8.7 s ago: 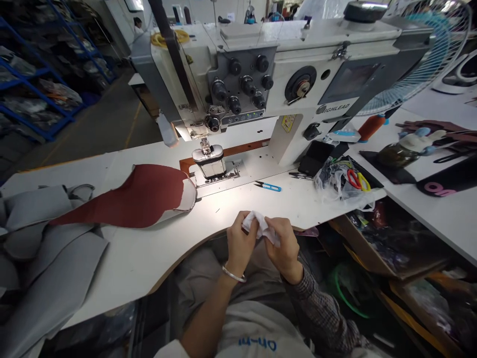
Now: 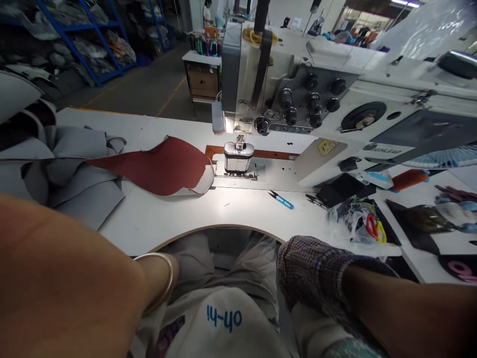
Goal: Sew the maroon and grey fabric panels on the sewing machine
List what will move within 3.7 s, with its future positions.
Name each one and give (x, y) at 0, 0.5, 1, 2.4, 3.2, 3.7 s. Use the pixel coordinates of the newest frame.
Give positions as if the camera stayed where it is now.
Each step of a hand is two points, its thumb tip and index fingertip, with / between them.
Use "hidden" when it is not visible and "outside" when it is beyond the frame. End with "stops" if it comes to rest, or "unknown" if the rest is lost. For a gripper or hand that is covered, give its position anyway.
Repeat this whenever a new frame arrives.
maroon and grey fabric panel: (165, 167) (165, 167) (165, 167) (219, 241) (239, 224) (242, 202)
blue thread snips: (282, 200) (282, 200) (279, 199) (324, 208) hidden hidden

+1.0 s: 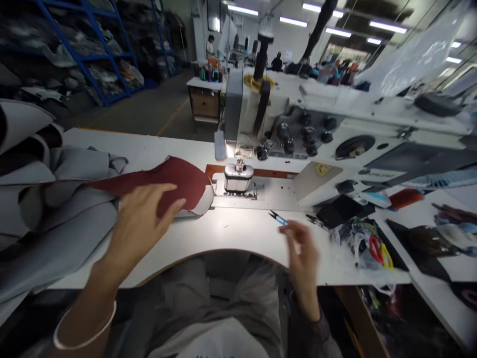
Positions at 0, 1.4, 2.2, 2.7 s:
maroon and grey fabric panel: (170, 182) (217, 264) (239, 247) (242, 221)
blue thread snips: (279, 219) (325, 231) hidden hidden
left hand: (175, 205)/(169, 191) (213, 220)/(220, 214) (225, 198)/(238, 195) (229, 183)/(240, 182)
right hand: (287, 233)/(282, 224) (230, 218)/(220, 210) (239, 185)/(240, 190) (246, 171)/(251, 172)

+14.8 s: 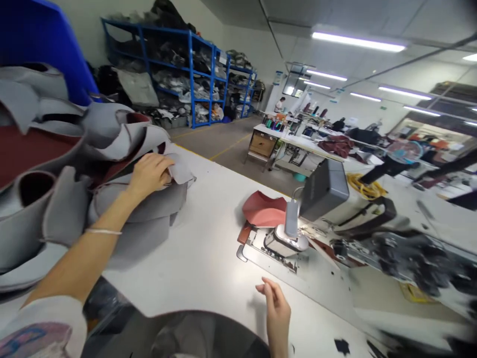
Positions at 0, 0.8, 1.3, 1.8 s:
maroon and grey fabric panel: (149, 194) (223, 278) (249, 307) (257, 324)
left hand: (163, 169)/(171, 164) (246, 316)/(257, 296) (232, 288)/(233, 277) (253, 267)/(251, 255)
right hand: (266, 286)/(262, 282) outside (257, 259)/(257, 245) (262, 258)/(258, 259)

